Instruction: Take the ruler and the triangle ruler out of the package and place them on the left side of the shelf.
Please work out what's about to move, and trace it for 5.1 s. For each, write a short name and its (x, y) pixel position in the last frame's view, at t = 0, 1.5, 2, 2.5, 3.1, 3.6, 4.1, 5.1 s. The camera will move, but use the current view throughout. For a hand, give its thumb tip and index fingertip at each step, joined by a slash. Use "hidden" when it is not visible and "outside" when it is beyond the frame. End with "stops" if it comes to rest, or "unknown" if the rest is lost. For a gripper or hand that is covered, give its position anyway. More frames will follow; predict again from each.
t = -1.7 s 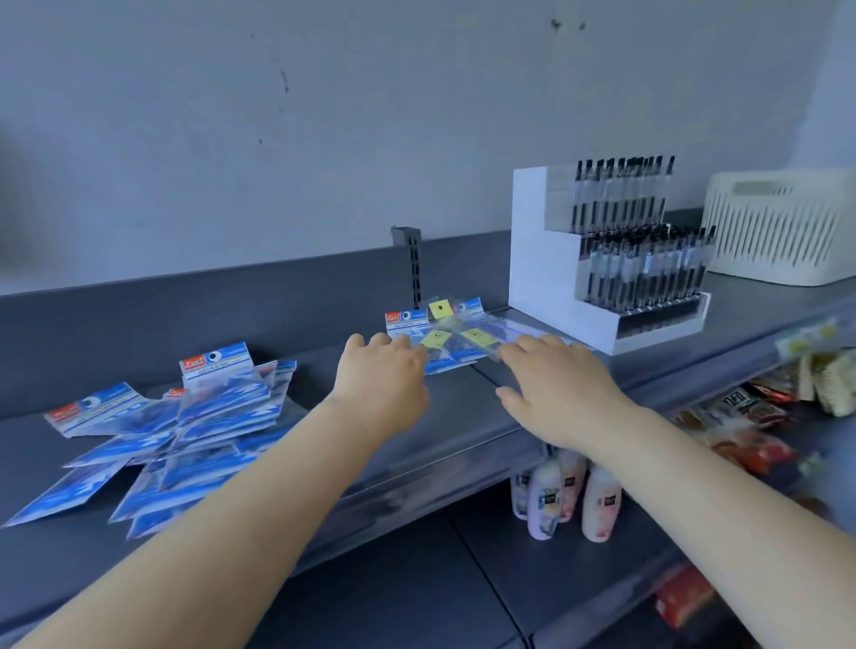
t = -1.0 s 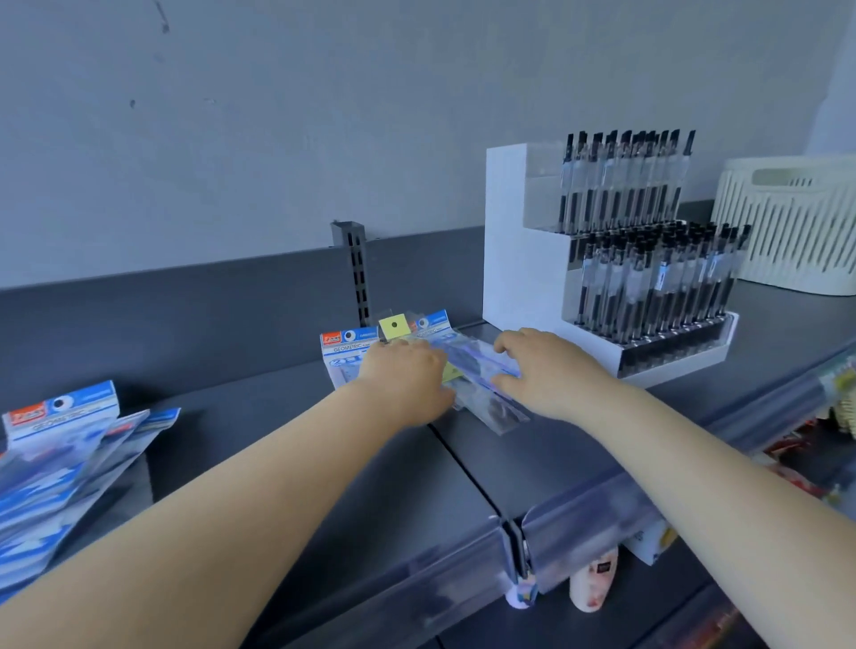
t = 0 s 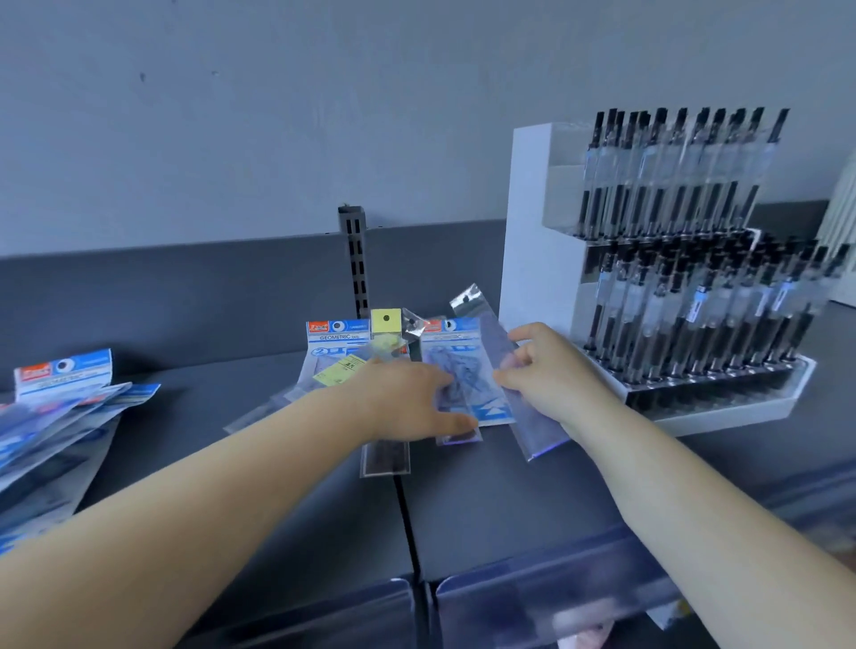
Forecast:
clear purple-tinted ruler in sleeve: (519, 388) (64, 426) outside outside outside outside hidden hidden
clear ruler in plain sleeve: (452, 395) outside hidden hidden outside outside hidden hidden
left hand: (475, 418)/(443, 400) outside unknown
right hand: (491, 373)/(497, 337) (78, 444)/(103, 369) outside outside outside outside outside (274, 560)/(330, 457)

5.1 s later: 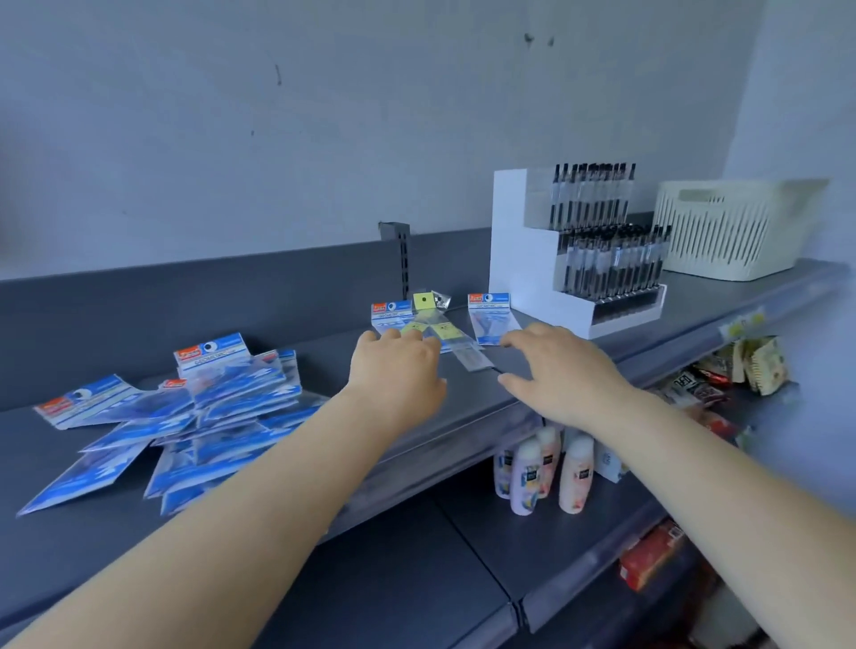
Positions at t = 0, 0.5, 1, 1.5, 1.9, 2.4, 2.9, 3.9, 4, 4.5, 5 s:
short ruler with yellow label: (412, 331) (410, 332) (407, 334) (386, 324) (382, 285) (297, 314) outside outside outside outside outside
blue triangle ruler pack: (492, 318) (492, 318) (477, 326) (492, 333) (478, 282) (369, 300) (229, 310) (205, 378) stops
left hand: (443, 366)/(430, 343) (433, 325)/(424, 321) (408, 335)/(388, 334) (373, 327)/(376, 323) (367, 299)/(370, 287) (281, 339)/(278, 326) outside outside outside outside outside
right hand: (494, 365)/(493, 329) (487, 327)/(488, 317) (479, 344)/(476, 321) (505, 342)/(510, 304) (497, 296)/(492, 290) (392, 319)/(390, 304) (228, 333)/(224, 323) outside outside outside outside

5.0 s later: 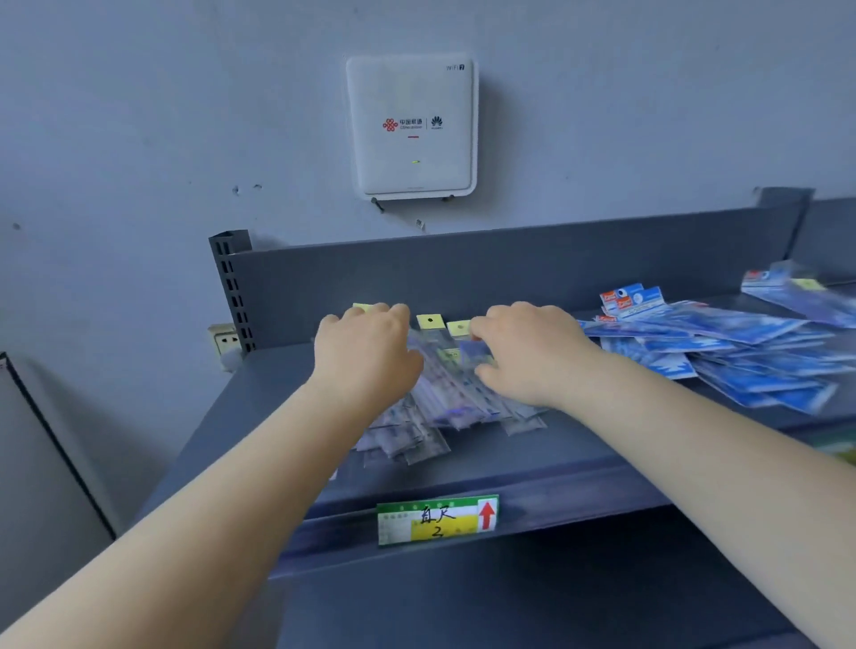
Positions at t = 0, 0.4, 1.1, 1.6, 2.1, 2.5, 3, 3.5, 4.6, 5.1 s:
long ruler with yellow label: outside outside outside outside outside outside outside outside (841, 351) (623, 377)
clear ruler in plain sleeve: hidden hidden hidden hidden hidden hidden (792, 300) (810, 256) (717, 374) (495, 404)
left hand: (412, 334)/(399, 316) (605, 336)/(580, 313) outside outside outside/(850, 295) outside/(846, 308) (808, 307)/(778, 292) (798, 268)/(820, 258) (721, 408)/(730, 383) (513, 445)/(506, 426)
right hand: (472, 346)/(467, 326) (682, 342)/(673, 315) outside outside outside outside outside outside (765, 360)/(776, 323) (577, 381)/(569, 345)

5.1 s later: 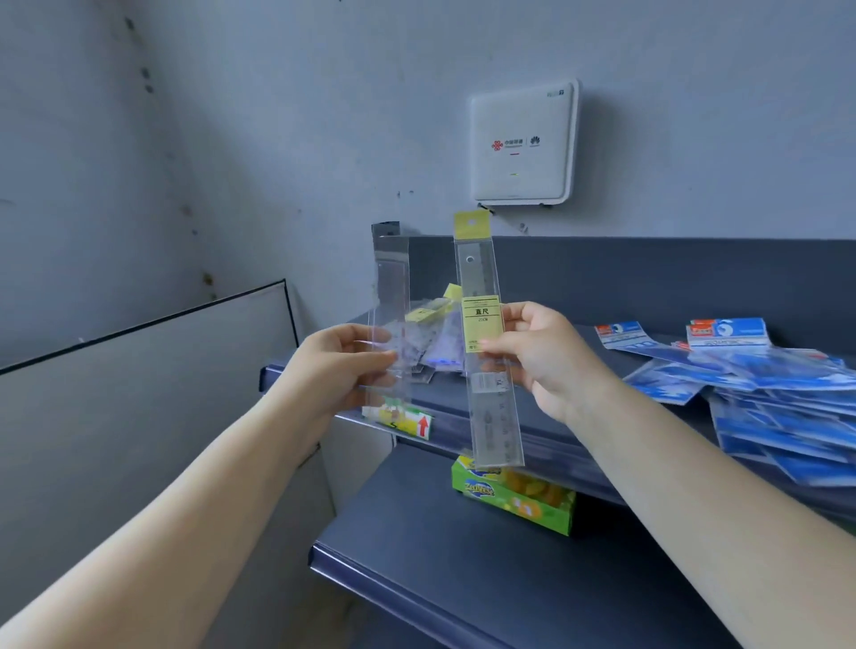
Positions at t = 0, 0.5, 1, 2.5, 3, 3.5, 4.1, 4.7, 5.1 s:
long ruler with yellow label: (486, 340) (456, 289) (474, 275) (437, 332) stops
clear ruler in plain sleeve: (389, 328) (396, 287) (407, 274) hidden hidden hidden hidden hidden hidden
left hand: (396, 356)/(393, 343) (401, 298)/(399, 289) (411, 288)/(409, 279) (794, 367)/(791, 343) outside outside outside outside outside
right hand: (477, 343)/(480, 317) (449, 295)/(453, 274) (466, 280)/(469, 259) outside outside outside outside outside outside

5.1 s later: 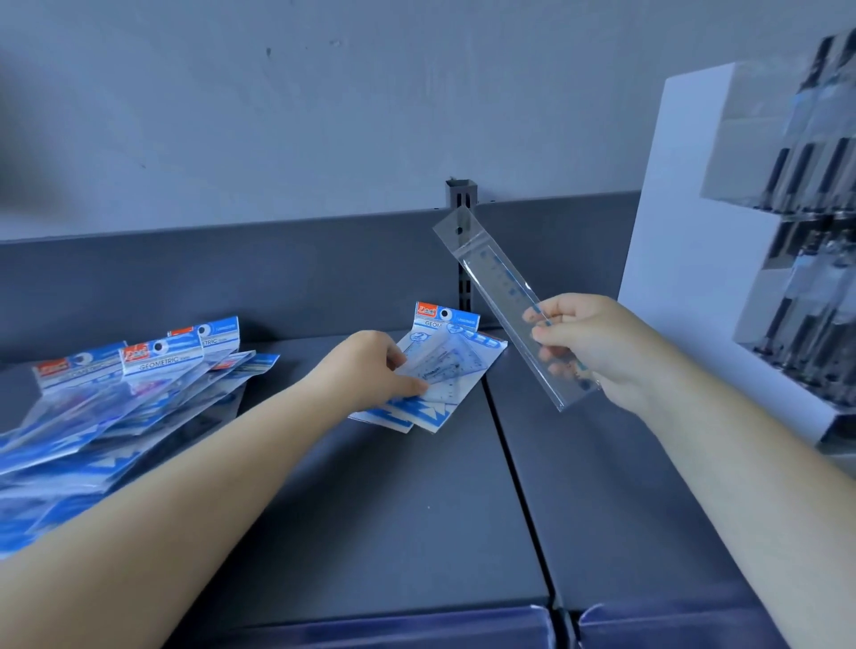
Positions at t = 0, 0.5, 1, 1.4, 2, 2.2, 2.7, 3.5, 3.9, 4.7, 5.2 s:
clear ruler with blue markings: (515, 310) (504, 309) (325, 321) (20, 353) outside outside hidden hidden hidden hidden hidden
blue triangle ruler pack with folded top: (445, 376) (410, 374) (158, 312) outside hidden hidden hidden hidden hidden hidden hidden
blue triangle ruler pack: (425, 355) (425, 355) (425, 355) (425, 355) (425, 355) (425, 355) (425, 355) (415, 366) (416, 364) (403, 382) (419, 382)
left hand: (425, 384)/(404, 374) (374, 362)/(380, 364) (140, 329)/(128, 326) outside outside outside (9, 338)/(23, 312) (362, 407)/(362, 382) (367, 423)/(373, 377) (372, 396)/(375, 385) (388, 413)/(405, 385)
right hand: (534, 330)/(521, 322) (515, 331)/(504, 317) (333, 339)/(316, 312) (25, 368)/(20, 324) outside outside (130, 338)/(155, 299) (407, 374)/(427, 348) (417, 354)/(419, 346) (449, 354)/(447, 352) (436, 347)/(431, 350)

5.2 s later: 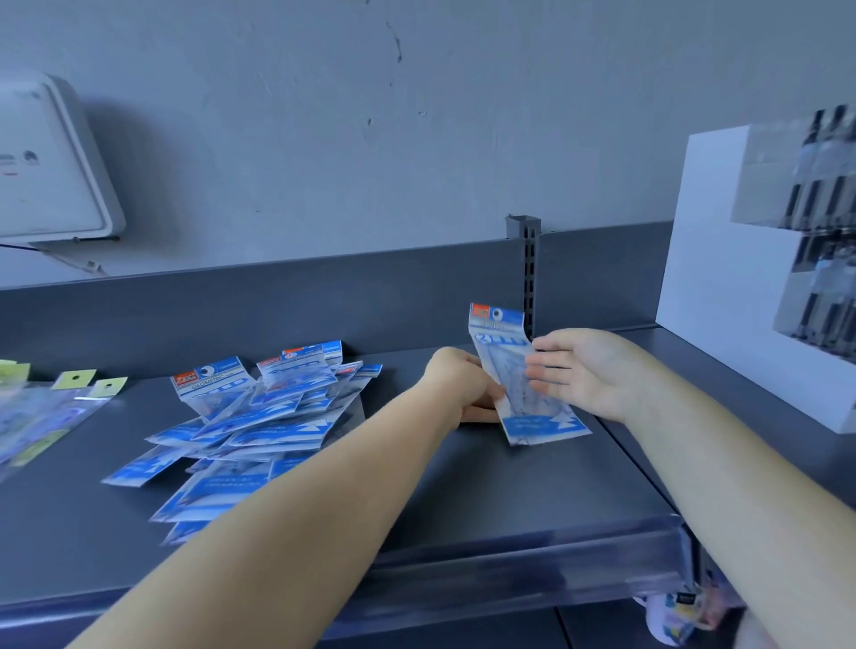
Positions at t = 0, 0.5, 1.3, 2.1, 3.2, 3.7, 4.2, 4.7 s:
blue triangle ruler pack: (519, 375) (360, 271) (256, 393) (151, 386) hidden hidden hidden hidden
pile of sleeved straight rulers: (40, 418) (40, 418) (40, 418) (40, 418) (40, 418) outside outside outside
left hand: (494, 402)/(506, 378) (325, 291)/(323, 269) (235, 418)/(287, 395) outside/(19, 370) outside outside outside outside
right hand: (532, 346)/(524, 349) (372, 303)/(362, 290) (238, 442)/(278, 377) outside/(20, 404) outside outside outside outside

